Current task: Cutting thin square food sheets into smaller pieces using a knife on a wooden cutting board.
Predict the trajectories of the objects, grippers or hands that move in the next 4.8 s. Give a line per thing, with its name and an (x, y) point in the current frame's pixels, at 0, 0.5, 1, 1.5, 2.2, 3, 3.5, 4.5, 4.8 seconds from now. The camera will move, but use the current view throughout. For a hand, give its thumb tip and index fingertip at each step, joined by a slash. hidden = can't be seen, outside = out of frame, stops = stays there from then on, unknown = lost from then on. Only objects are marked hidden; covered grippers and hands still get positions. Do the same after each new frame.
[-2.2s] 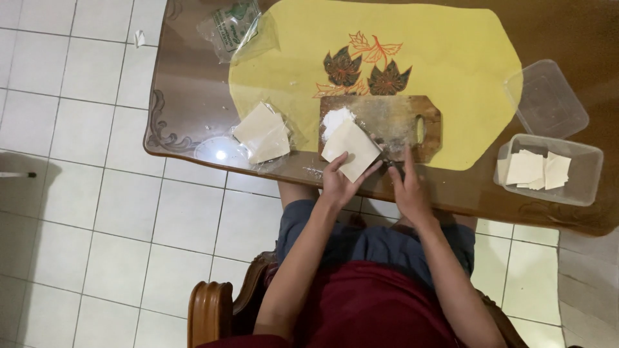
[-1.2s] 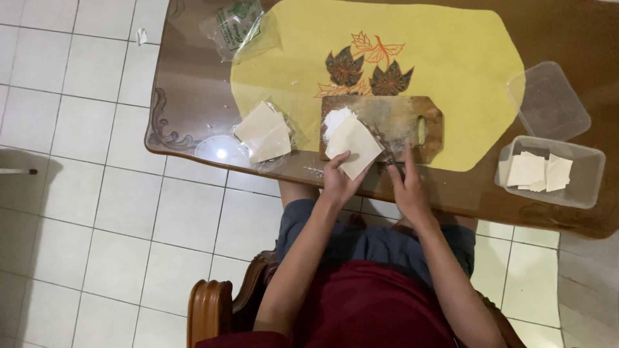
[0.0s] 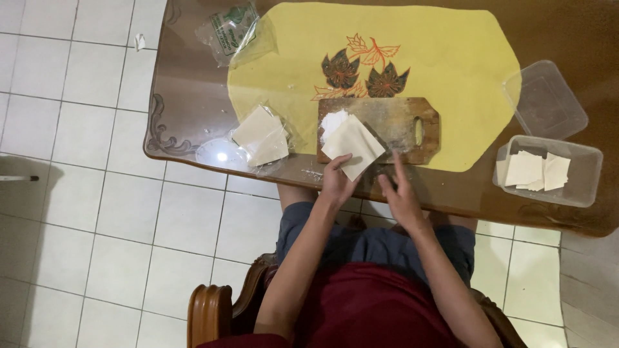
square dough sheet: (353, 148) (345, 154) (343, 157) (346, 156) (345, 152) stops
black-handled knife: (383, 159) (373, 158) (374, 158) (363, 166) (363, 163) (376, 153) (368, 162) (366, 162) (364, 158)
left hand: (352, 156)/(356, 148) (345, 160)/(349, 149) (343, 163)/(347, 151) (346, 159)/(350, 146) (341, 158)/(345, 149) (342, 156)/(346, 146) (340, 156)/(345, 147) (341, 153)/(345, 144) (342, 152)/(345, 141)

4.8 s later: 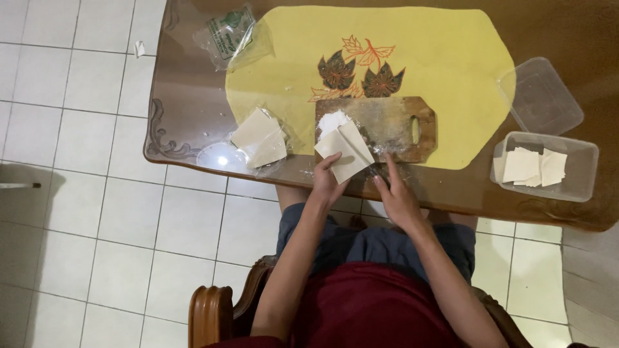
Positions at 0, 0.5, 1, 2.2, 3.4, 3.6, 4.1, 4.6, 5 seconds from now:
square dough sheet: (344, 152) (355, 148) (376, 160) (355, 149) (408, 145) (414, 145) (400, 146) (392, 161) (382, 168)
black-handled knife: (364, 159) (388, 156) (392, 150) (386, 156) (457, 96) (432, 88) (411, 89) (381, 116) (366, 116)
left hand: (342, 153)/(345, 142) (355, 160)/(350, 147) (362, 161)/(379, 134) (350, 146)/(355, 138) (345, 148)/(348, 135) (348, 149)/(349, 134) (353, 146)/(355, 134) (355, 146)/(364, 131) (369, 170)/(383, 166)
right hand: (376, 176)/(386, 152) (392, 174)/(401, 155) (404, 174)/(408, 156) (384, 175)/(390, 155) (425, 138)/(434, 130) (413, 135)/(423, 121) (402, 140)/(408, 124) (391, 159)/(390, 143) (384, 141)/(378, 121)

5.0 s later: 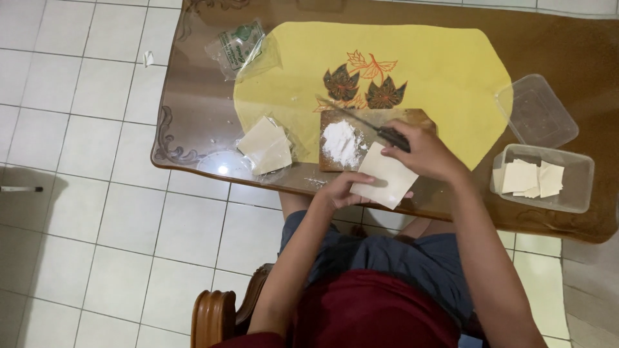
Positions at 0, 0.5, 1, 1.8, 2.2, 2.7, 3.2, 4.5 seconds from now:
square dough sheet: (385, 176) (369, 153) (358, 152) (356, 154) stops
black-handled knife: (369, 126) (397, 155) (356, 163) (368, 161) (370, 155) (359, 162) (383, 158) (374, 160)
left hand: (372, 178)/(385, 175) (370, 164)/(373, 150) (359, 162)/(362, 149) (356, 164)/(358, 156) (356, 162)/(358, 156) (359, 160)/(361, 150) (356, 163)/(354, 153) (355, 160)/(355, 149)
right hand: (387, 150)/(382, 131) (408, 162)/(399, 173) (371, 179)/(372, 181) (379, 174)/(380, 173) (381, 170)/(386, 171) (369, 177)/(369, 180) (387, 171)/(391, 171) (382, 174)/(387, 174)

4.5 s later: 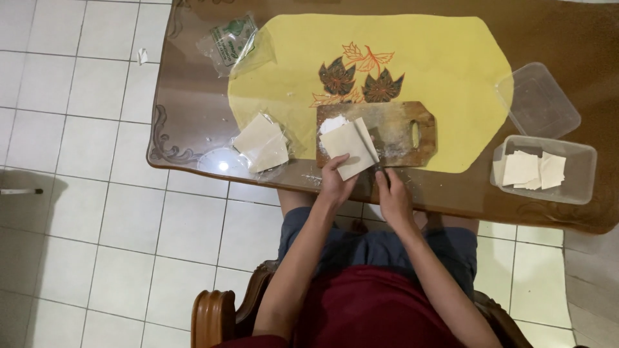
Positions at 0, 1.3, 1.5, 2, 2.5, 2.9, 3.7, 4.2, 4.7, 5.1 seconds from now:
square dough sheet: (349, 149) (346, 151) (350, 150) (341, 145) (344, 144) (344, 147) (344, 145) (342, 145) (357, 144) (368, 153)
black-handled knife: (370, 155) (368, 158) (387, 154) (354, 166) (369, 156) (356, 162) (351, 161) (374, 156) (403, 131) (424, 107)
left hand: (352, 155)/(351, 144) (352, 144)/(354, 135) (346, 150)/(349, 142) (341, 152)/(339, 140) (342, 157)/(340, 141) (343, 158)/(344, 144) (342, 153)/(344, 141) (340, 155)/(340, 142) (366, 155)/(358, 138) (348, 157)/(359, 139)
right hand: (378, 169)/(384, 169) (375, 169)/(381, 169) (386, 166)/(391, 166) (369, 184)/(365, 200) (375, 172)/(382, 169) (368, 176)/(374, 173) (366, 176)/(365, 181) (382, 169)/(380, 174) (373, 162)/(381, 162) (395, 146)/(404, 144)

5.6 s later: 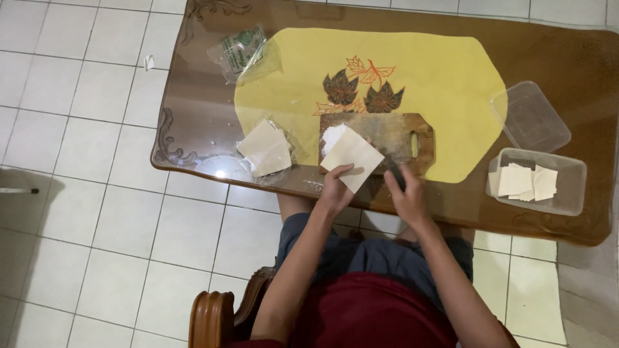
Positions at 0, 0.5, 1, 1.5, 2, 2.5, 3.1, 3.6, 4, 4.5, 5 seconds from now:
square dough sheet: (352, 159) (351, 162) (350, 165) (349, 167) (349, 166) (349, 167) (326, 168) (307, 185) (315, 184) (321, 189) (324, 190)
black-handled knife: (391, 164) (359, 173) (369, 165) (367, 167) (368, 168) (386, 167) (402, 171) (395, 178) (382, 176) (371, 168) (363, 162)
left hand: (355, 163)/(361, 154) (354, 164)/(360, 154) (354, 170)/(359, 161) (351, 175)/(356, 166) (353, 166)/(361, 155) (351, 176)/(356, 167) (326, 166)/(329, 150) (302, 195)/(303, 175) (312, 182)/(318, 160) (318, 184)/(324, 166) (319, 187)/(326, 169)
right hand: (384, 169)/(386, 178) (372, 185)/(373, 188) (379, 175)/(378, 175) (374, 176)/(377, 180) (375, 178)/(374, 183) (390, 173)/(383, 181) (409, 190)/(407, 181) (397, 204)/(399, 185) (382, 201)/(384, 184) (371, 191)/(373, 174) (363, 186)/(365, 168)

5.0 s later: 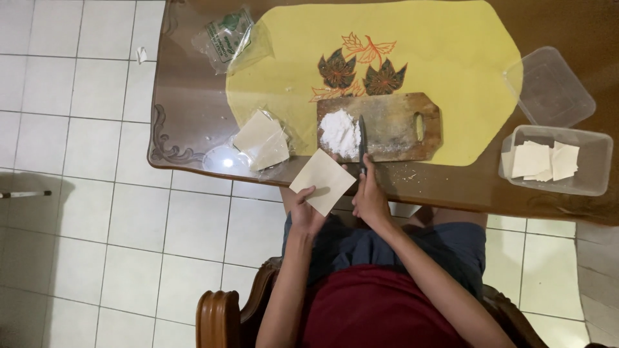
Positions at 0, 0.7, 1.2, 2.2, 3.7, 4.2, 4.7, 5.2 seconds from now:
square dough sheet: (323, 182) (319, 184) (315, 185) (363, 170) (386, 184) (370, 165) (362, 163) (360, 162)
black-handled knife: (363, 150) (358, 145) (377, 147) (425, 145) (409, 109) (374, 183) (382, 166) (377, 172)
left hand: (317, 180)/(324, 160) (312, 183)/(319, 165) (311, 184)/(316, 155) (358, 168)/(358, 164) (376, 182)/(391, 172) (363, 173)/(372, 154) (355, 172)/(364, 153) (355, 172)/(363, 154)
right hand: (364, 175)/(366, 156) (357, 178)/(357, 152) (373, 171)/(377, 147) (394, 176)/(427, 153) (390, 153)/(410, 123) (389, 196)/(382, 180) (392, 179)/(396, 178) (384, 184)/(388, 180)

